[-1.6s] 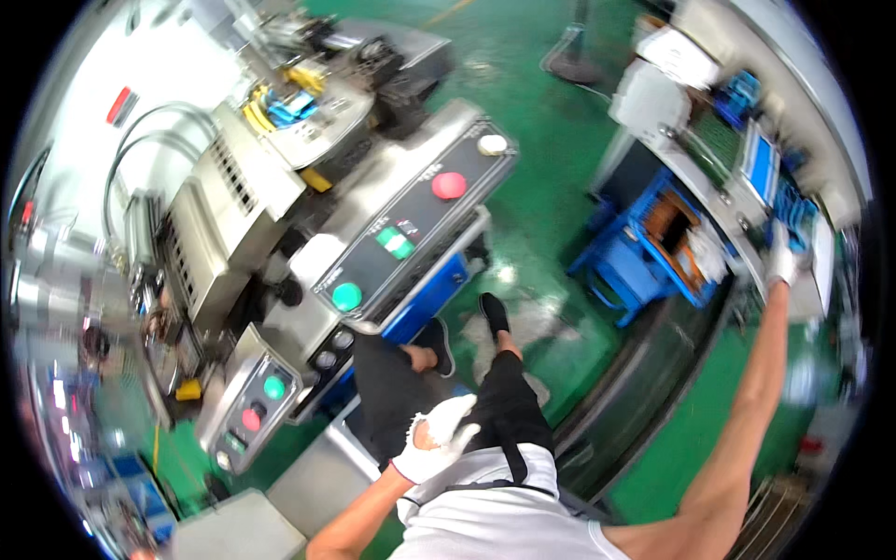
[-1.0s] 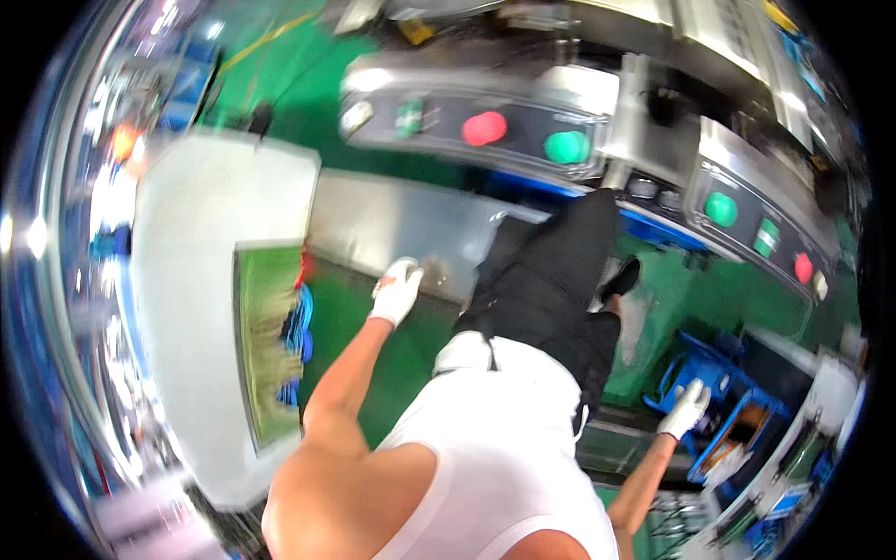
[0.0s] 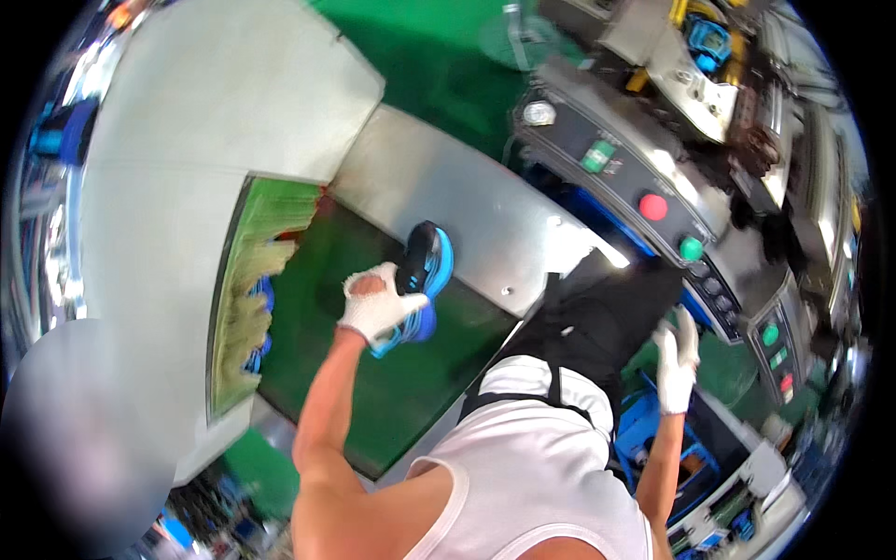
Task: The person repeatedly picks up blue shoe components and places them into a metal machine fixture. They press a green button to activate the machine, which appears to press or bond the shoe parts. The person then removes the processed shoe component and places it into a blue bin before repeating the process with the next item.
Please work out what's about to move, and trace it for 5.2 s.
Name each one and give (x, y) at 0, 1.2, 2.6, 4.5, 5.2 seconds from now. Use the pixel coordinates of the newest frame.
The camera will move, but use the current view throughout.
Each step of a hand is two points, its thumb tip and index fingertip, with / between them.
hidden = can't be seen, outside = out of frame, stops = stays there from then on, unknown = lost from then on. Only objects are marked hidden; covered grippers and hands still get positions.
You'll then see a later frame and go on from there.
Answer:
black and blue sneaker: (417, 284) (718, 341) (723, 22) stops
black and blue sneaker: (708, 42) (737, 18) (462, 212) hidden (744, 521)
left hand: (422, 301)/(396, 282) outside (476, 246)/(461, 205) (563, 294)/(560, 271) (249, 361)/(236, 377)
right hand: (666, 334)/(680, 311) (694, 403)/(703, 351) (723, 69)/(743, 62) (741, 486)/(733, 491) (699, 349)/(714, 342)

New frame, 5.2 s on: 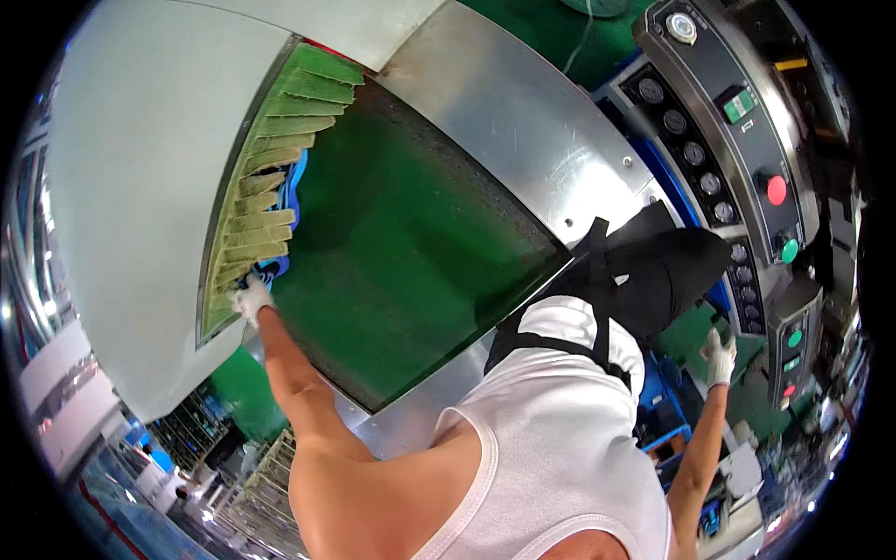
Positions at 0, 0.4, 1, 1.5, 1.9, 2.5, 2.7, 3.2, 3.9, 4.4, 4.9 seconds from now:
black and blue sneaker: (269, 269) (271, 272) (396, 215) (716, 256) (744, 408) (688, 378) (709, 384) (859, 320) hidden hidden hidden
black and blue sneaker: hidden hidden (849, 289) (849, 289) (849, 289) (844, 263) (859, 311) (733, 306) (741, 298) (734, 348) (702, 530)
left hand: (246, 273)/(229, 291) (248, 276)/(247, 281) (395, 226)/(374, 212) (659, 253)/(670, 243) (827, 360)/(850, 350) unknown
right hand: (714, 330)/(727, 327) (726, 375)/(735, 370) (714, 305)/(727, 285) (638, 259)/(651, 247) (709, 407)/(711, 390) (662, 406)/(645, 393) (673, 401)/(668, 399) (859, 328)/(848, 332) (847, 291)/(857, 307) (713, 336)/(747, 333) (660, 465)/(656, 481)

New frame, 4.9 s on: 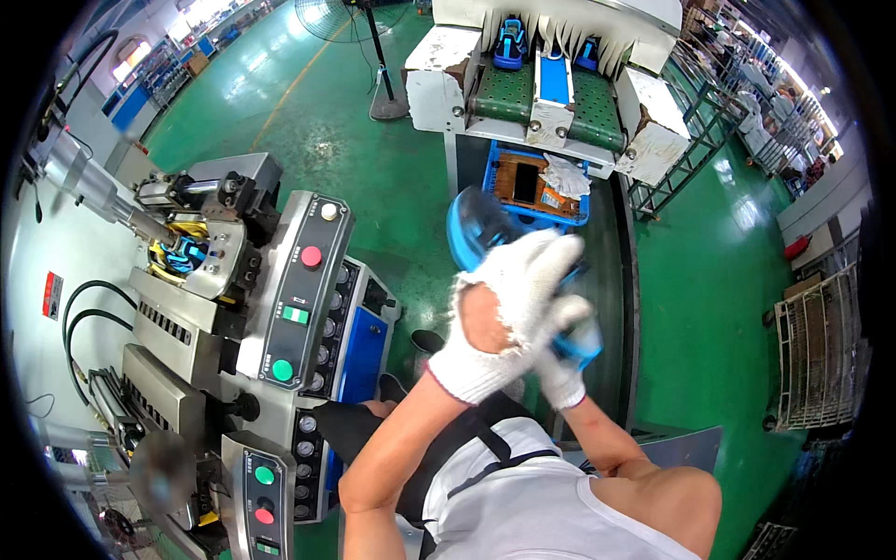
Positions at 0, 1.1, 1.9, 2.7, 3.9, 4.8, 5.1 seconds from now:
black and blue sneaker: (146, 469) (146, 469) (146, 469) (146, 469) outside outside outside
black and blue sneaker: (501, 252) hidden (411, 256) stops
black and blue sneaker: outside outside outside (334, 518) (185, 480) (178, 439) (187, 449)
left hand: (574, 301)/(569, 247) outside outside (212, 520)/(187, 516) outside outside outside
right hand: (512, 334)/(538, 288) (475, 305)/(474, 284) (375, 471)/(349, 453) (365, 521)/(357, 505) (197, 476)/(194, 470) (165, 446)/(162, 435) (172, 447)/(170, 434)

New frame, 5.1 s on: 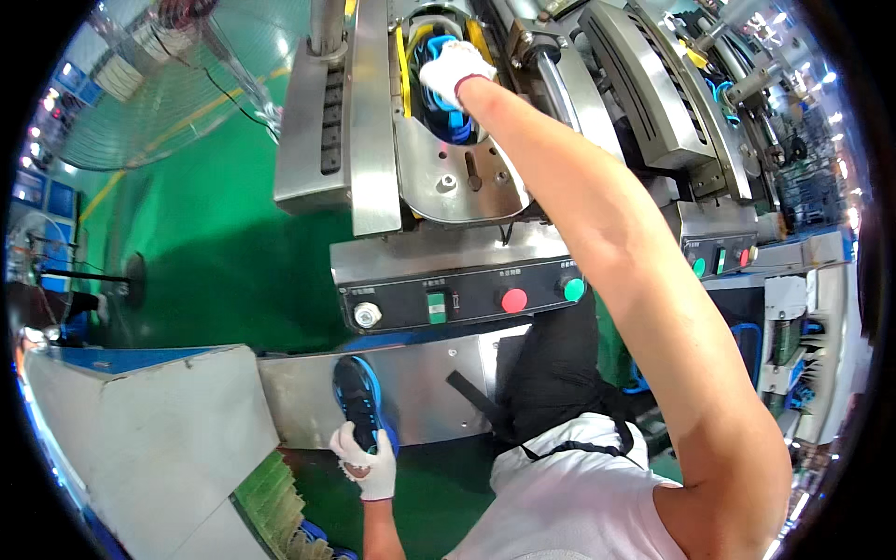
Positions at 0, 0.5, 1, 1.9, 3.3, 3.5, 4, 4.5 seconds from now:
black and blue sneaker: (361, 403) (404, 419) (583, 403) (793, 336) (806, 333) stops
black and blue sneaker: (445, 91) (513, 33) stops
black and blue sneaker: hidden hidden hidden hidden (357, 555) (372, 538) (433, 484) (675, 364)
left hand: (379, 433)/(348, 422) (405, 431)/(388, 421) (564, 387)/(563, 382) (630, 396)/(645, 375) outside (365, 552)/(361, 552) (433, 477)/(425, 474) (725, 294)/(748, 263)
right hand: (437, 65)/(445, 59) (517, 324)/(529, 266) (584, 456)/(592, 380) (793, 329)/(790, 341) (650, 308)/(657, 282) (634, 329)/(637, 299) (498, 464)/(485, 439) (671, 385)/(665, 356)

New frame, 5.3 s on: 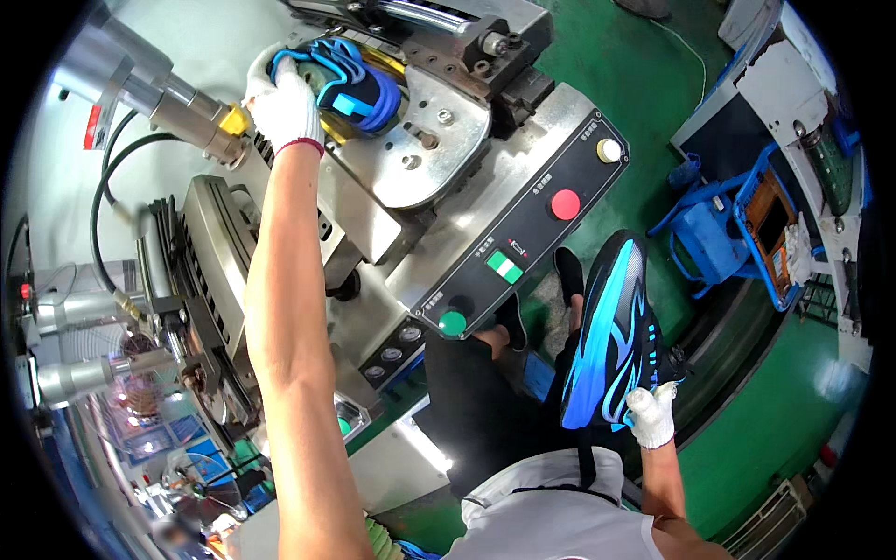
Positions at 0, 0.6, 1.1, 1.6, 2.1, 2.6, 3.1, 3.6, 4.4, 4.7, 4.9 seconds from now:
black and blue sneaker: (343, 84) (434, 449) (408, 428) (429, 455) (540, 482) hidden hidden hidden hidden hidden hidden
black and blue sneaker: (616, 336) (367, 71) (365, 80) (290, 91) stops
black and blue sneaker: (423, 556) (423, 556) (423, 556) (423, 556) (423, 556) (423, 556) (423, 556) (423, 556) (439, 526) (429, 525) (413, 524)
left hand: (279, 65)/(274, 54) (446, 461)/(458, 452) (453, 463)/(458, 453) (461, 451)/(468, 441) (566, 447)/(579, 446) (696, 488)/(735, 487) (527, 453)/(527, 437) (421, 530)/(413, 532) (434, 533)/(435, 540) (418, 532)/(414, 532) (403, 527)/(399, 525)
right hand: (625, 392)/(631, 391) (384, 76)/(443, 44) (347, 96)/(368, 56) (451, 336)/(425, 281) (560, 484)/(607, 418) (840, 375)/(843, 363) unknown

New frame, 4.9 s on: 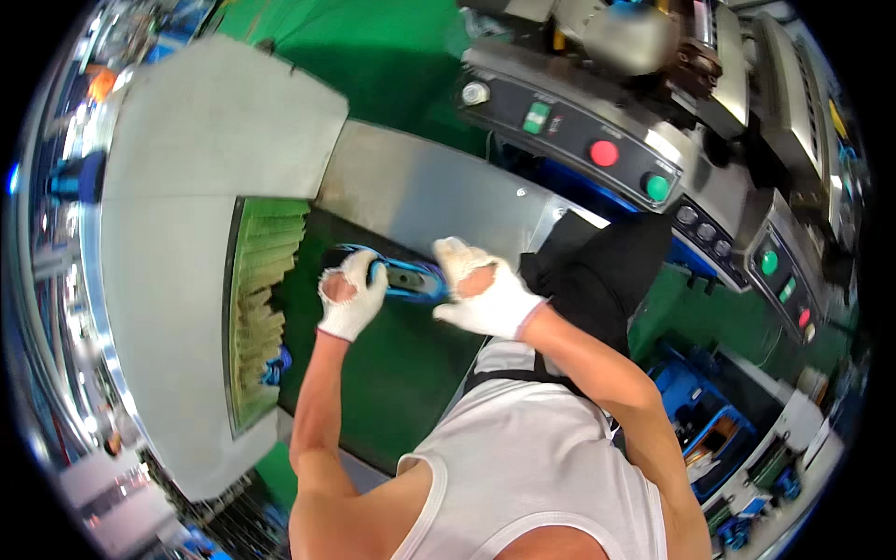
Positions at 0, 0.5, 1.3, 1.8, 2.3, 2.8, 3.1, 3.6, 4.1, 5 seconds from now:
black and blue sneaker: outside outside outside (418, 192) (424, 207) (433, 202) (428, 211) (547, 256) (731, 442) hidden
black and blue sneaker: (395, 277) (618, 260) (682, 293) (687, 24) outside outside outside outside hidden hidden
left hand: (382, 268)/(376, 260) (639, 56)/(627, 7) outside (406, 215)/(383, 186) (418, 252)/(399, 224) (431, 220)/(404, 198) (419, 225)/(410, 195) (536, 232)/(543, 220) (708, 461)/(749, 459) (619, 315)/(629, 294)
right hand: (447, 299)/(451, 250) (614, 312)/(613, 265) (664, 345)/(681, 301) (703, 47)/(694, 38) outside outside (579, 175)/(607, 121) (567, 342)/(607, 268) (693, 453)/(705, 447) (762, 430)/(759, 440)

